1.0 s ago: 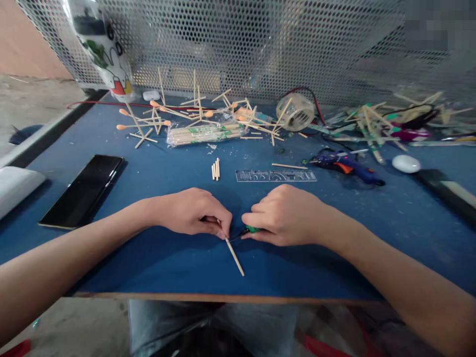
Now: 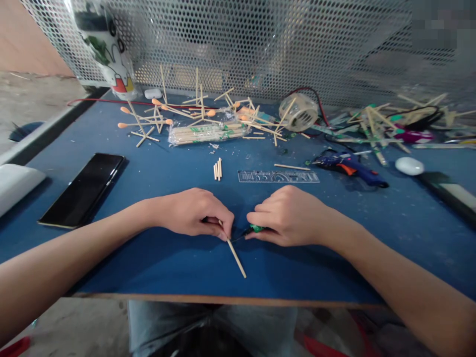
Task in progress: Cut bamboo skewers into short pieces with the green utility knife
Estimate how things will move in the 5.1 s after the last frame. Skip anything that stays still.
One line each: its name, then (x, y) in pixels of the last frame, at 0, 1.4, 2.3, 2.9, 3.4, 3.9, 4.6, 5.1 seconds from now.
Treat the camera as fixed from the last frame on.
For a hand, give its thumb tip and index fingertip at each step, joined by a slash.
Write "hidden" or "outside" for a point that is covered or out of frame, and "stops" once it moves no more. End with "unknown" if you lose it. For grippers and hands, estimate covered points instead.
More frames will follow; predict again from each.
green utility knife: (254, 229) (254, 228) (252, 230) (253, 231) (250, 234) (247, 236) (247, 236) (253, 232)

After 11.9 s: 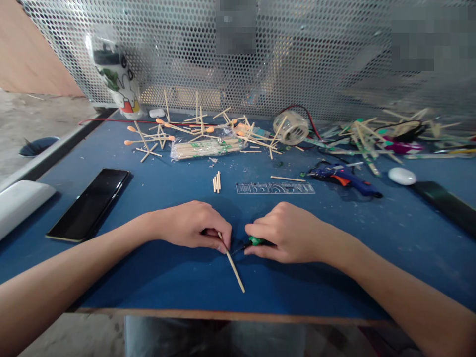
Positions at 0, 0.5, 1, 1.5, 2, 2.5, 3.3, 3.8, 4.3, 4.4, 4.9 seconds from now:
green utility knife: (255, 241) (255, 241) (255, 241) (255, 241) (255, 241) (255, 241) (253, 229) (249, 204) (259, 208) (259, 205) (256, 206)
bamboo skewer: (233, 267) (233, 267) (233, 266) (233, 266) (233, 266) (233, 266) (227, 266) (222, 237) stops
left hand: (226, 250)/(227, 253) (225, 251)/(226, 254) (225, 250)/(227, 255) (226, 252)/(227, 254) (226, 252)/(227, 253) (225, 251)/(227, 253) (221, 264)/(227, 262) (208, 207)/(202, 205) (197, 115)/(193, 116) (201, 119)/(195, 113) (202, 128)/(197, 121)
right hand: (248, 252)/(262, 241) (247, 251)/(262, 241) (247, 252)/(261, 240) (247, 252)/(260, 241) (247, 251)/(261, 241) (247, 251)/(260, 241) (243, 254)/(261, 235) (231, 216)/(243, 222) (242, 223)/(256, 221) (244, 222)/(256, 220) (240, 223)/(253, 222)

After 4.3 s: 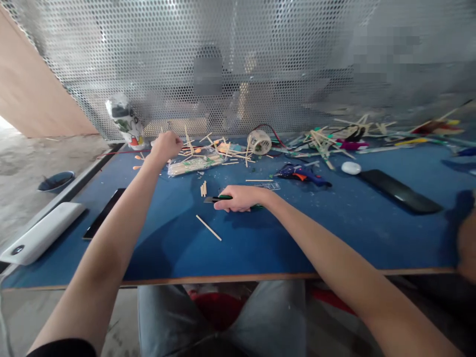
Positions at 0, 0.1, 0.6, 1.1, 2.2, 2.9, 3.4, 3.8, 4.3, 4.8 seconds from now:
bamboo stick figure with orange head: (209, 140) (209, 140) (209, 140) (209, 140) (211, 140) (207, 141) (205, 141) (203, 142) (201, 143) (198, 141)
left hand: (184, 144)/(182, 144) (188, 145)/(185, 142) (191, 150)/(188, 146) stops

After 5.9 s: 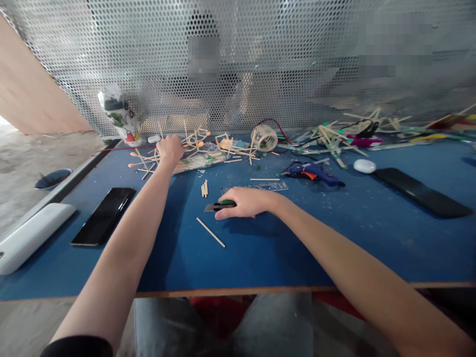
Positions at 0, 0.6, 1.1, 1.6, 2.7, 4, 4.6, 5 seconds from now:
green utility knife: (228, 204) (228, 205) (228, 204) (228, 205) (227, 205) (226, 217) stops
left hand: (182, 147)/(176, 142) (184, 145)/(178, 140) (182, 149)/(175, 144) (185, 152)/(180, 150) (203, 229)/(202, 229) (197, 230)/(202, 235) stops
right hand: (216, 220)/(225, 215) (216, 220)/(229, 216) (216, 220)/(229, 216) (216, 221)/(228, 217) (218, 220)/(235, 211) (216, 225)/(212, 227) (209, 231)/(218, 226) (208, 231)/(217, 227)

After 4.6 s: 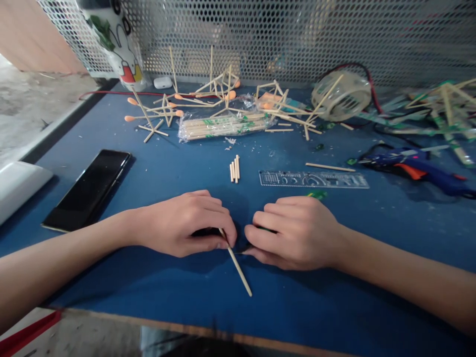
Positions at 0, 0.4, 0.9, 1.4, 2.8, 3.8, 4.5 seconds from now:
green utility knife: (279, 228) (279, 229) (275, 229) (277, 231) (277, 232) stops
left hand: (225, 242)/(231, 249) (223, 241)/(230, 250) (228, 243)/(224, 254) (224, 244)/(220, 254) stops

